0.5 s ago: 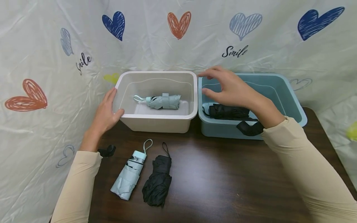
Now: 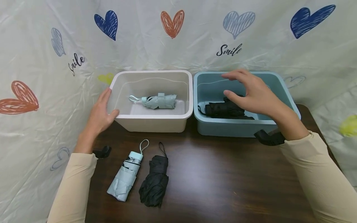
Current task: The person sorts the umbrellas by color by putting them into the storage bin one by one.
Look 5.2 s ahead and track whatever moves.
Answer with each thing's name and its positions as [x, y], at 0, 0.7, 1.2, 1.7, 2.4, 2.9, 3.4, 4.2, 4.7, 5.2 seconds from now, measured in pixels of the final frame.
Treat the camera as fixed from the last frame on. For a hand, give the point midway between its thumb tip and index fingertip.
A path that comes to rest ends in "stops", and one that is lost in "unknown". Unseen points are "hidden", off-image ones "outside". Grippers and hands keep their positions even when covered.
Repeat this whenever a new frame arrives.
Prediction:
left hand: [119, 99] [119, 99] [118, 99] [118, 99] [119, 98] [102, 110] [119, 147] [134, 162] [135, 166] [136, 167]
right hand: [229, 85] [258, 89] [267, 93] [276, 97] [283, 102] [285, 102] [286, 101] [289, 102] stops

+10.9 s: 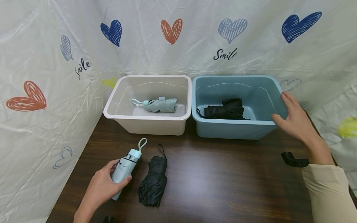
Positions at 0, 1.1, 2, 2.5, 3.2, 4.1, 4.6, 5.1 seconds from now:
light blue folded umbrella with black trim: [122, 172] [121, 170] [120, 164] [119, 163] [119, 160] [120, 158] [119, 155] [119, 153]
left hand: [129, 169] [129, 167] [127, 161] [127, 159] [127, 157] [127, 154] [126, 153] [127, 149]

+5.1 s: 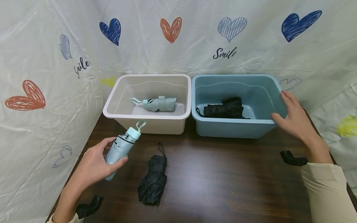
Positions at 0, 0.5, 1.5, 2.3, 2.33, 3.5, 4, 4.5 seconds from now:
light blue folded umbrella with black trim: [119, 152] [119, 149] [121, 143] [122, 139] [123, 139] [125, 133] [125, 130] [127, 125]
left hand: [126, 148] [126, 146] [128, 140] [127, 136] [127, 136] [132, 131] [132, 128] [134, 124]

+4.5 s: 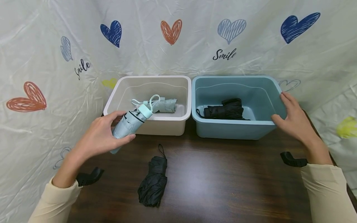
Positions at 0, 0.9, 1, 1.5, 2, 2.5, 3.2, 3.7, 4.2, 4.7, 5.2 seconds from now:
light blue folded umbrella with black trim: [128, 126] [132, 124] [132, 123] [132, 122] [133, 119] [137, 118] [137, 117] [137, 114] [139, 110] [138, 107] [139, 104]
left hand: [135, 125] [139, 123] [140, 122] [139, 121] [140, 118] [143, 118] [143, 117] [143, 114] [145, 109] [145, 107] [145, 104]

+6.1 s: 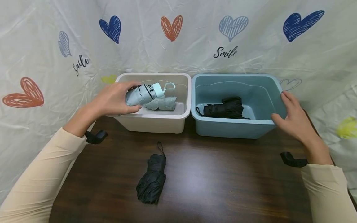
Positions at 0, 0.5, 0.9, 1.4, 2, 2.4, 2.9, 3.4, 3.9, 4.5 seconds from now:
light blue folded umbrella with black trim: [139, 96] [141, 96] [143, 95] [145, 95] [146, 94] [145, 93] [145, 93] [146, 91] [150, 112] hidden
left hand: [146, 96] [148, 96] [148, 96] [150, 95] [151, 95] [151, 94] [150, 94] [150, 93] [149, 87] [143, 89]

